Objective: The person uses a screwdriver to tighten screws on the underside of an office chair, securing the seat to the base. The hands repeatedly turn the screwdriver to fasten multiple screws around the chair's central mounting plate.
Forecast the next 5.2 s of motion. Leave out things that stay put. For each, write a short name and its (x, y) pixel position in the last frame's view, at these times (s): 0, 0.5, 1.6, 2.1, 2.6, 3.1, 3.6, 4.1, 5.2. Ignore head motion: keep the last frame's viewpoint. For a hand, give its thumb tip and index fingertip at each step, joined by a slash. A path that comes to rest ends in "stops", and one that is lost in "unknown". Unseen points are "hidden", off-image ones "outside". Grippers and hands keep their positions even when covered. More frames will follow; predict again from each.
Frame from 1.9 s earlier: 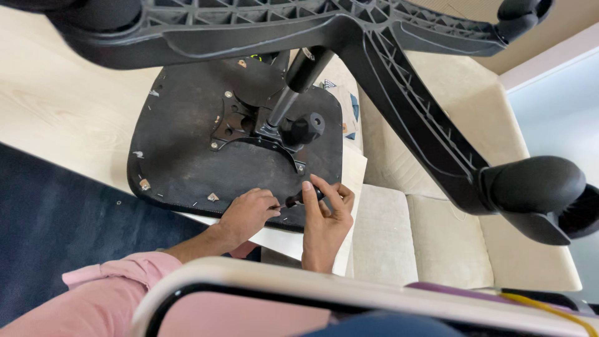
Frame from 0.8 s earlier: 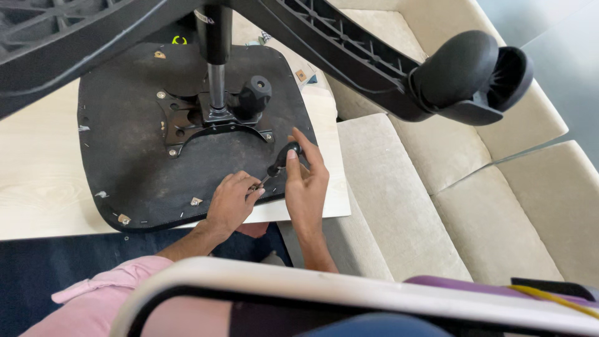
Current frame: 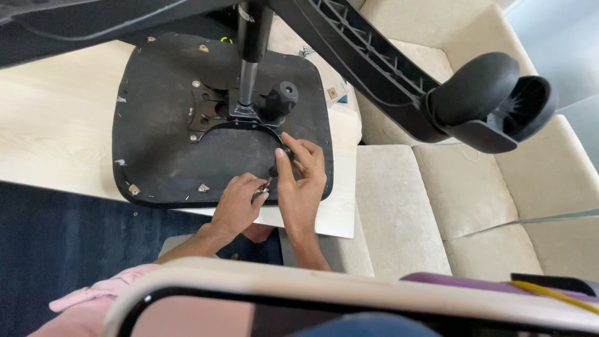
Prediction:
black-handled screwdriver: (277, 167) (268, 165) (276, 165) (277, 166) (282, 159) (286, 162) (291, 159) (286, 161) (282, 165)
left hand: (266, 195)/(266, 182) (275, 187)/(271, 143) (277, 178)/(281, 159) (275, 178)/(279, 160) (281, 174)/(280, 157) (283, 175)/(284, 158) (285, 174)/(286, 158) (286, 174)/(283, 156) (285, 177)/(292, 162)
right hand: (280, 152)/(281, 135) (276, 152)/(277, 135) (280, 162)/(284, 149) (281, 158)/(288, 146) (290, 158)/(296, 139) (293, 159)/(301, 145) (295, 154)/(306, 142) (290, 155)/(298, 144) (270, 162)/(281, 136)

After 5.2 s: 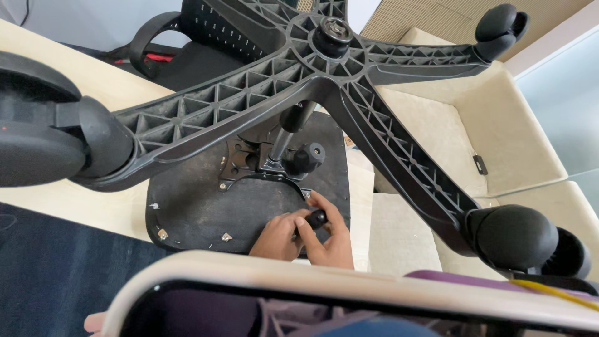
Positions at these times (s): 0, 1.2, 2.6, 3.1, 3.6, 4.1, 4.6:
black-handled screwdriver: (310, 223) (306, 226) (301, 233) (303, 226) (307, 226) (312, 231) (311, 226)
left hand: (310, 233)/(317, 218) (306, 238)/(304, 217) (304, 243)/(306, 224) (305, 238)/(310, 216) (311, 236)/(308, 219) (311, 247)/(308, 224) (305, 237)/(309, 222)
right hand: (301, 222)/(312, 197) (303, 224)/(311, 209) (303, 243)/(302, 218) (308, 233)/(311, 211) (315, 228)/(315, 212) (315, 224)/(328, 217) (323, 232)/(323, 211)

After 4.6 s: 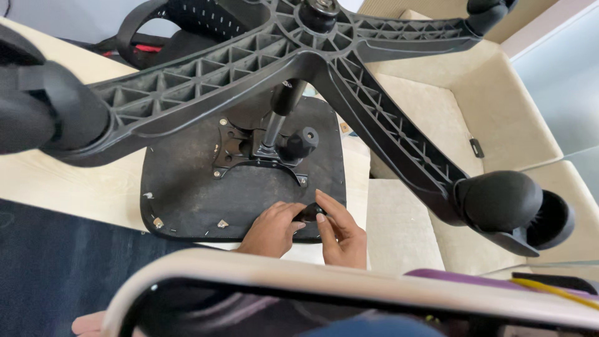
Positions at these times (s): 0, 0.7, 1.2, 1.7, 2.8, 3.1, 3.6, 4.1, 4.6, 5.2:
black-handled screwdriver: (308, 213) (307, 213) (307, 211) (305, 214) (303, 207) (298, 206) (308, 218) (313, 222) (307, 216) (311, 219)
left hand: (303, 225)/(306, 210) (306, 227)/(304, 208) (304, 225)/(304, 210) (310, 227)/(309, 208) (304, 223)/(301, 205) (296, 217)/(300, 199) (309, 227)/(312, 207) (313, 234)/(314, 215) (315, 227)/(312, 200) (307, 230)/(310, 214)
right hand: (319, 218)/(319, 198) (305, 208)/(319, 200) (304, 203)/(318, 209) (313, 208)/(319, 196) (312, 204)/(314, 186) (305, 213)/(305, 191) (312, 219)/(317, 202) (319, 212)/(322, 208) (308, 209)/(316, 202) (319, 231)/(316, 212)

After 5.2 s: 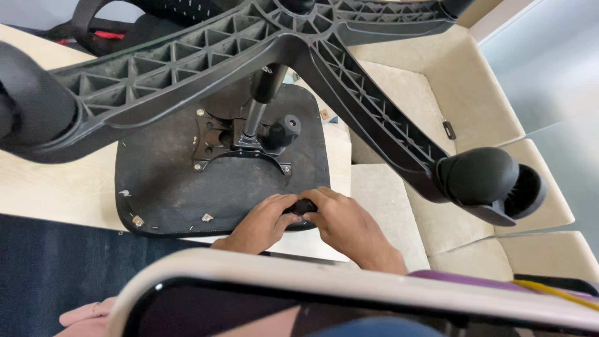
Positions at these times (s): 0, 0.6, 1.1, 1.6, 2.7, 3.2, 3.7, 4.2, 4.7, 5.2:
black-handled screwdriver: (299, 207) (285, 210) (283, 211) (281, 209) (275, 206) (269, 197) (271, 198) (276, 212) (277, 204) (278, 211)
left hand: (296, 218)/(299, 202) (282, 218)/(280, 209) (279, 218)/(273, 215) (279, 217)/(267, 218) (276, 214)/(273, 216) (271, 212)/(273, 214) (272, 216)/(275, 220) (286, 218)/(286, 205) (286, 212)/(273, 204) (285, 223)/(280, 214)
right hand: (309, 217)/(305, 199) (294, 200)/(303, 201) (291, 225)/(286, 203) (290, 216)/(296, 205) (276, 212)/(293, 200) (268, 197)/(285, 198) (267, 196)/(286, 200) (284, 205)/(290, 203) (266, 203)/(292, 177) (291, 226)/(283, 185)

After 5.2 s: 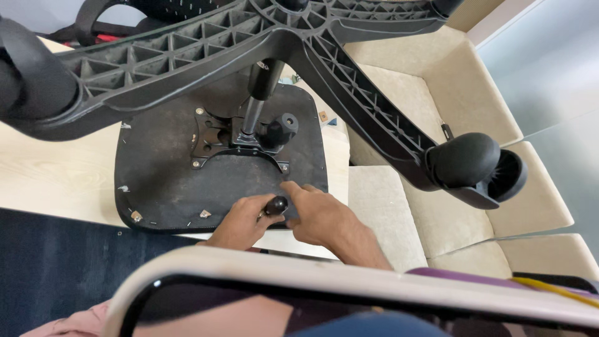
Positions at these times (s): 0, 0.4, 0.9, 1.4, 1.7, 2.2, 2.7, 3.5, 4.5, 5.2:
black-handled screwdriver: (274, 207) (283, 204) (288, 197) (278, 193) (277, 189) (277, 192) (277, 199) (279, 190) (283, 199) (282, 194)
left hand: (281, 219)/(276, 210) (292, 211)/(291, 201) (288, 204)/(289, 187) (284, 211)/(277, 197) (279, 203)/(274, 186) (286, 206)/(267, 193) (291, 208)/(289, 189) (284, 203)/(287, 187) (290, 210)/(275, 196) (292, 204)/(292, 185)
right hand: (286, 221)/(278, 180) (288, 205)/(279, 188) (281, 204)/(282, 183) (283, 189)/(294, 183) (275, 190)/(282, 175) (276, 196)/(292, 195) (287, 199)/(280, 188) (280, 192)/(284, 182) (282, 213)/(276, 191) (280, 188)/(293, 190)

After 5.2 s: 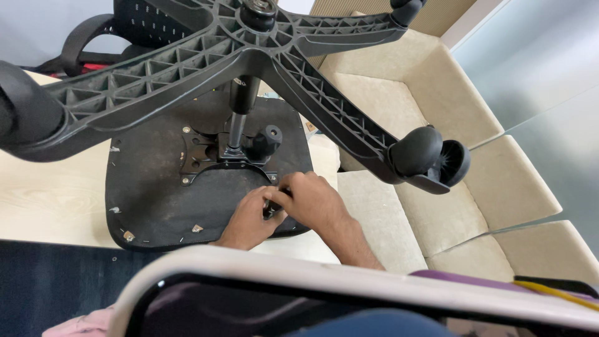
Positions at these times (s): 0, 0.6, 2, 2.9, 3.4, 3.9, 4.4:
left hand: (285, 212)/(284, 193) (282, 210)/(277, 196) (284, 219)/(278, 211) (289, 219)/(279, 209) (289, 219)/(285, 206) (287, 220)/(285, 206) (282, 220)/(274, 206)
right hand: (272, 197)/(285, 199) (281, 195)/(293, 194) (276, 194)/(287, 209) (283, 196)/(295, 205) (278, 202)/(302, 207) (287, 218)/(286, 196) (275, 197)/(295, 213)

